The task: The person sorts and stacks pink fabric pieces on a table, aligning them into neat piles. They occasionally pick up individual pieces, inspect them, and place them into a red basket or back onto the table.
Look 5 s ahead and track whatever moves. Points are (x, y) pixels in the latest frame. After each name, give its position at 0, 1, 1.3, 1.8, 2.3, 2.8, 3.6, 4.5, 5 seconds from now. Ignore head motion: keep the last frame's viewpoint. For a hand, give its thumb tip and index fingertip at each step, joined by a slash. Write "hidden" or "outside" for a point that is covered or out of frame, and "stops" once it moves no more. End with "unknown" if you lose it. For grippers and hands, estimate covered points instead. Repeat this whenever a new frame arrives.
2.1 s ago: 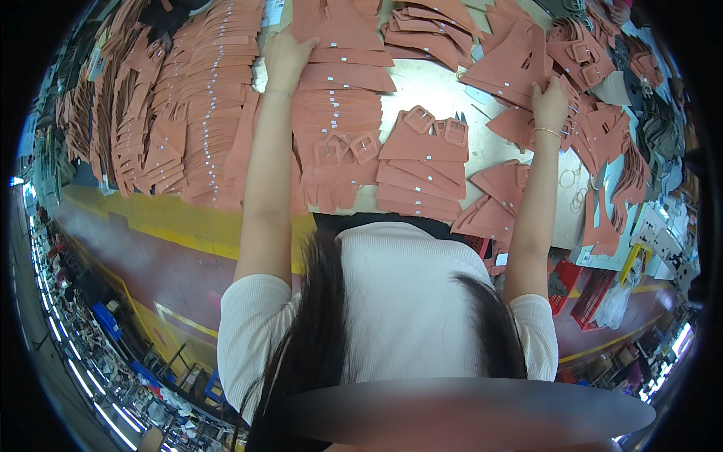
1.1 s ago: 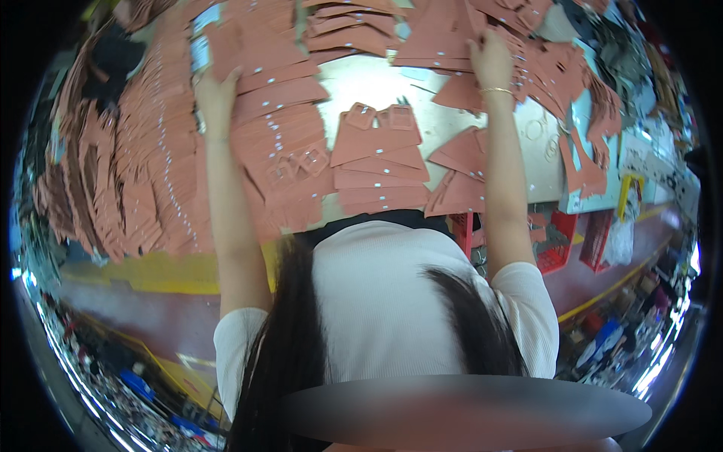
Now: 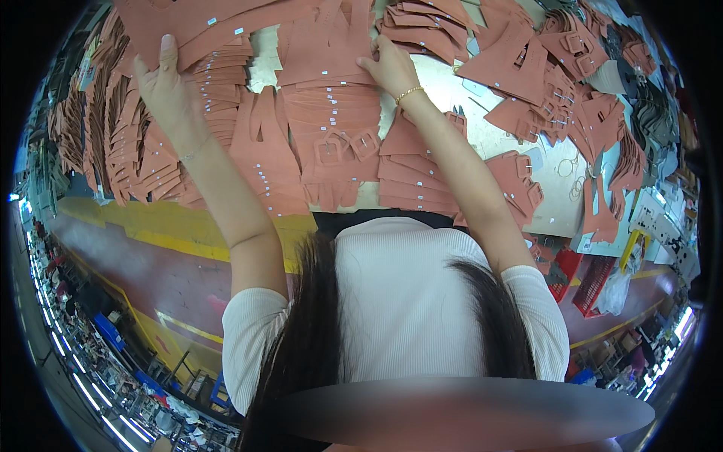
bunch of pink fabric panels: (192, 19) (404, 97) (371, 83) (365, 88) (376, 89) (380, 86) (392, 88) (388, 117) (373, 96)
pink fabric piece with buckles: (511, 179) (511, 179) (511, 179) (511, 179) (511, 179) (511, 179) (511, 179) (508, 143) (375, 74)
left hand: (170, 39)/(159, 30) (389, 85)/(406, 85) (359, 80)/(366, 65) (351, 86)/(355, 69) (364, 88)/(366, 72) (364, 86)/(369, 72) (376, 87)/(378, 72) (393, 111)/(395, 112) (357, 79)/(364, 67)
right hand: (357, 62)/(374, 51) (451, 102)/(445, 96) (463, 138)/(464, 126) (456, 180)/(453, 168) (441, 209)/(435, 192) (435, 217)/(430, 203) (492, 237)/(498, 226) (532, 172)/(536, 166) (465, 135)/(466, 123)

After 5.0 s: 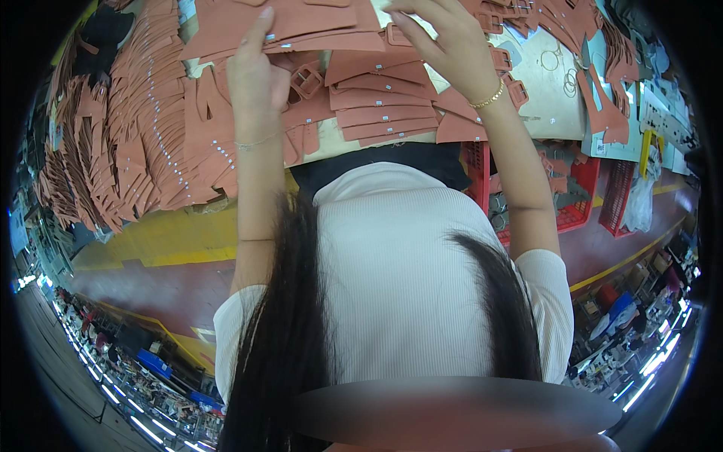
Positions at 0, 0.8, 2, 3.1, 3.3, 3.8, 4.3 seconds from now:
bunch of pink fabric panels: (288, 27) (259, 32) (261, 41) (246, 58) (257, 54) (248, 71) (239, 39)
pink fabric piece with buckles: (296, 14) (262, 19) (261, 28) (246, 42) (258, 39) (252, 54) (239, 31)
left hand: (262, 17)/(271, 7) (239, 27)/(244, 16) (236, 33)/(243, 24) (221, 57)/(228, 47) (234, 54)/(241, 45) (234, 65)/(240, 58) (230, 56)/(264, 44)
right hand: (397, 26)/(395, 15) (392, 78)/(379, 43) (392, 110)/(374, 77) (401, 135)/(394, 122) (404, 136)/(397, 122) (398, 88)/(393, 81) (272, 69)/(251, 57)

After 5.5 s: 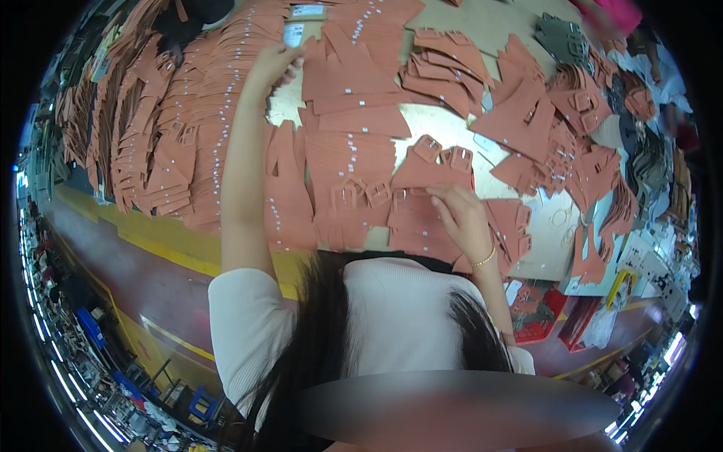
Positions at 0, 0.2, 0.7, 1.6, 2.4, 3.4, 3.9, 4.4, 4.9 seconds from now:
bunch of pink fabric panels: (345, 75) (345, 75) (345, 75) (350, 73) (359, 80) (390, 172) (375, 188) (435, 206) (405, 200)
left hand: (306, 43)/(303, 54) (296, 87)/(298, 92) (297, 83)/(294, 81) (325, 105)/(308, 106) (332, 96)/(328, 81) (385, 168)/(393, 154) (323, 159)/(338, 139) (364, 178)/(378, 165) (374, 174)/(384, 162)
right hand: (436, 201)/(433, 194) (446, 218)/(443, 209) (472, 213)/(475, 205) (506, 136)/(513, 122) (566, 119)/(565, 117) (412, 211)/(412, 193) (425, 231)/(428, 227) (422, 220)/(427, 213) (483, 228)/(487, 221)

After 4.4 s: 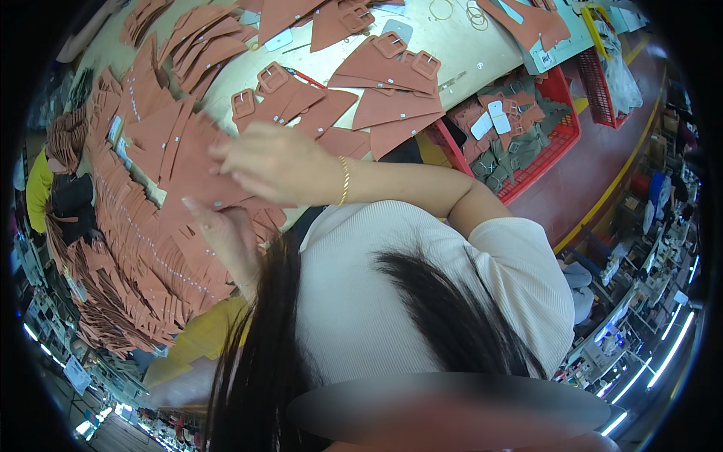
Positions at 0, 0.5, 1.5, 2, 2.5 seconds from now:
bunch of pink fabric panels: (203, 169) (226, 174) (246, 136) (134, 116) (121, 90)
left hand: (187, 197)/(201, 170) (203, 179)/(212, 158) (225, 159)/(255, 130) (110, 150)/(113, 139) (128, 107)/(133, 113)
right hand: (240, 175)/(239, 166) (363, 97)/(356, 89) (267, 140)/(265, 134) (246, 158)/(238, 153) (274, 122)/(270, 118)

